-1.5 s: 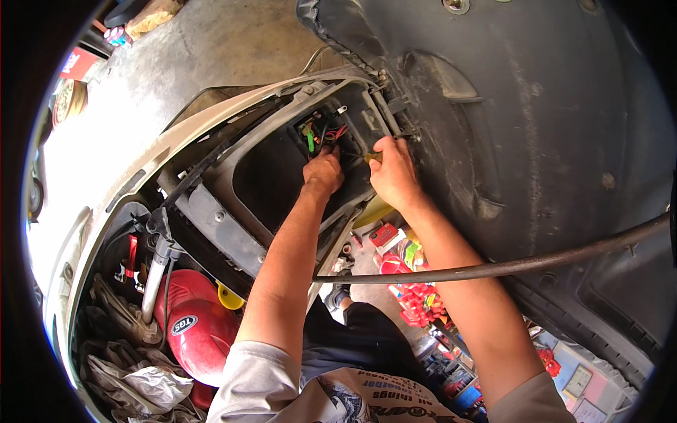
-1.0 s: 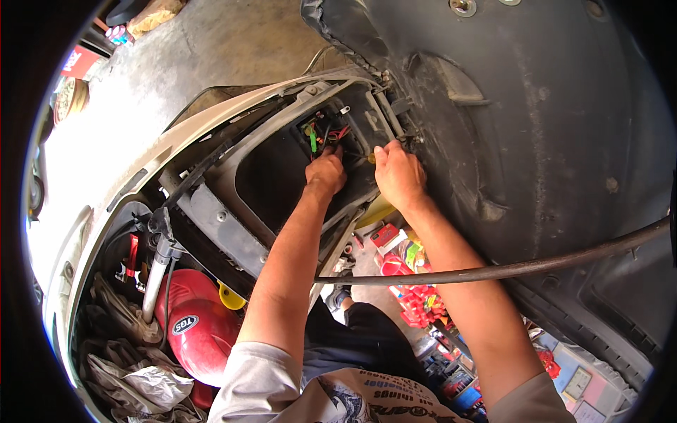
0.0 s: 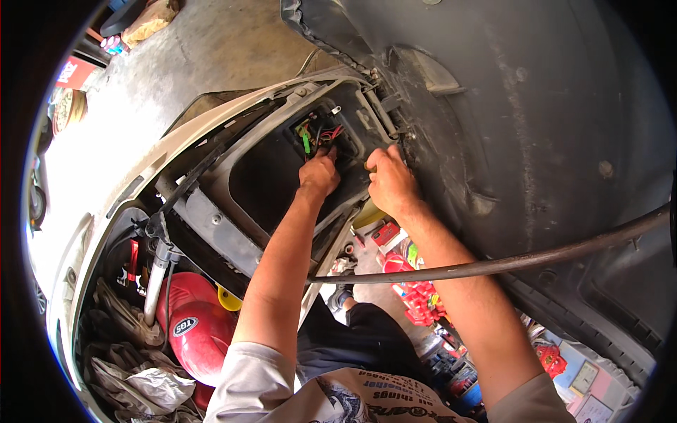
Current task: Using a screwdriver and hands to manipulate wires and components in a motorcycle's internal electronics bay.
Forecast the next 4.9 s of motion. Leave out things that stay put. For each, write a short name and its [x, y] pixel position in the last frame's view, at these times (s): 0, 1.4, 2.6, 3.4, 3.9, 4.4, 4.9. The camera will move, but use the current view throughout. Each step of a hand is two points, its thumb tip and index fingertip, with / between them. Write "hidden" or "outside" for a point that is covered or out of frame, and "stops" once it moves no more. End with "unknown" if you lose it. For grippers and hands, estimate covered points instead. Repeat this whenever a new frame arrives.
yellow-handled screwdriver: [366, 166] [368, 159] [364, 156] stops
left hand: [329, 170]/[335, 147] [332, 171]/[336, 146] [335, 148]/[332, 153] [333, 148]/[332, 148] [335, 160]/[337, 151] [307, 248]/[310, 235] [382, 285]/[381, 280]
right hand: [376, 177]/[377, 165] [376, 153]/[382, 149] [368, 150]/[380, 144] [373, 161]/[379, 149] [367, 154]/[374, 144] [370, 145]/[382, 150] [382, 151]/[369, 143]

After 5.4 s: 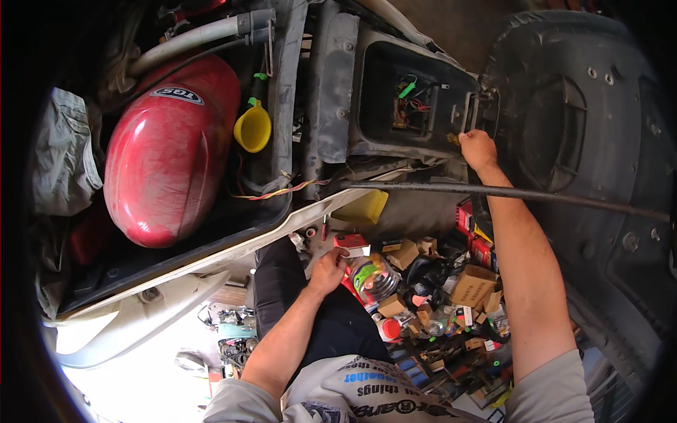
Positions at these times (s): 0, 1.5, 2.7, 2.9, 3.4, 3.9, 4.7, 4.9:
yellow-handled screwdriver: [450, 137] [447, 138] [434, 149] [437, 147] [442, 150] [446, 155] [441, 157] [438, 156]
left hand: [344, 260]/[344, 255] [341, 264]/[344, 256] [431, 140]/[430, 149] [429, 141]/[429, 150] [434, 145]/[432, 156] [438, 147]/[431, 156] [431, 144]/[422, 150] [426, 144]/[419, 150]
right hand: [461, 135]/[465, 141] [462, 127]/[460, 136] [448, 149]/[449, 150] [452, 146]/[454, 147] [458, 151]/[459, 148] [462, 149]/[462, 153] [444, 157]/[444, 159] [442, 151]/[446, 142]

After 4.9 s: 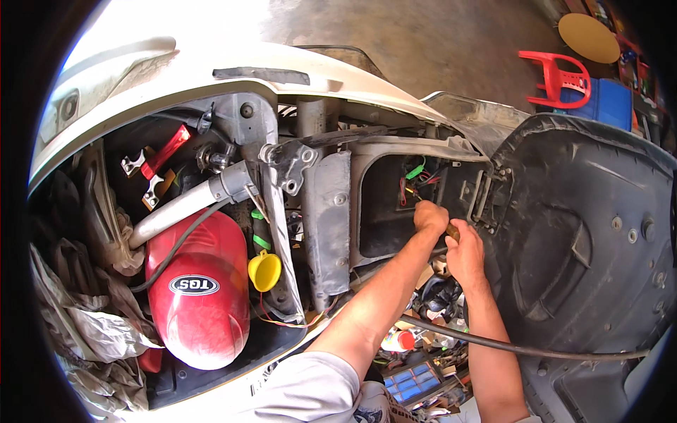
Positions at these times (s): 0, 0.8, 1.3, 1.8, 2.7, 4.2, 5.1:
left hand: [440, 209]/[433, 212] [446, 207]/[430, 207] [445, 208]/[432, 209] [444, 210]/[428, 207] [445, 206]/[432, 204] [391, 215]/[391, 208] [394, 181]/[387, 179]
right hand: [453, 234]/[458, 221] [464, 222]/[459, 225] [458, 231]/[457, 217] [461, 223]/[455, 226] [465, 220]/[459, 220] [454, 219]/[454, 222] [451, 220]/[453, 221]

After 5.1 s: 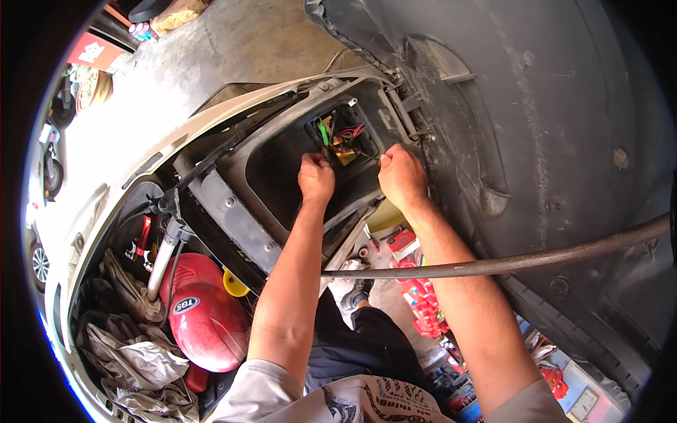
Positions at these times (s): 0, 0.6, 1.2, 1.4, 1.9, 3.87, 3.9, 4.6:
green alligator clip lead: [325, 134] [321, 133] [336, 142] [325, 150] [333, 169] hidden hidden [322, 149]
left hand: [322, 158]/[318, 159] [302, 141]/[304, 148] [326, 153]/[325, 146] [319, 153]/[316, 154] [324, 179]/[315, 178] [327, 172]/[327, 156] [328, 173]/[329, 156] [303, 160]/[298, 127]

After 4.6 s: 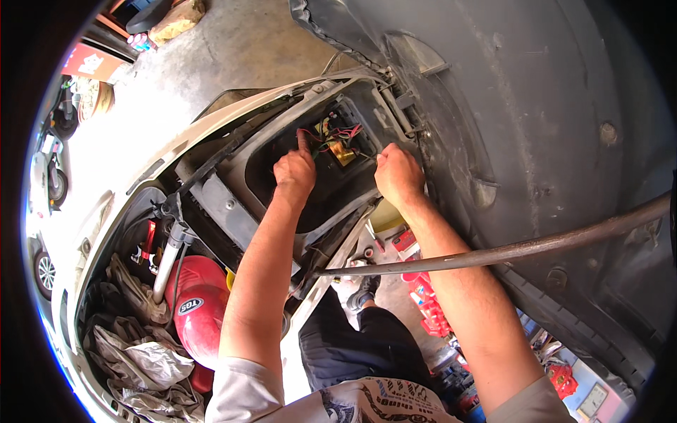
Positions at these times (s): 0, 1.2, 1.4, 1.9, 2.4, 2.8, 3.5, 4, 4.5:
green alligator clip lead: [320, 150] [335, 151] [334, 156] [331, 167] [335, 171] [326, 161] [325, 163] [331, 155] hidden
left hand: [303, 162]/[297, 130] [328, 179]/[327, 157] [330, 184]/[332, 171] [324, 188]/[330, 181] [318, 198]/[319, 192] [318, 183]/[317, 177] [309, 186]/[304, 187] [330, 181]/[333, 178] [342, 174]/[338, 168]

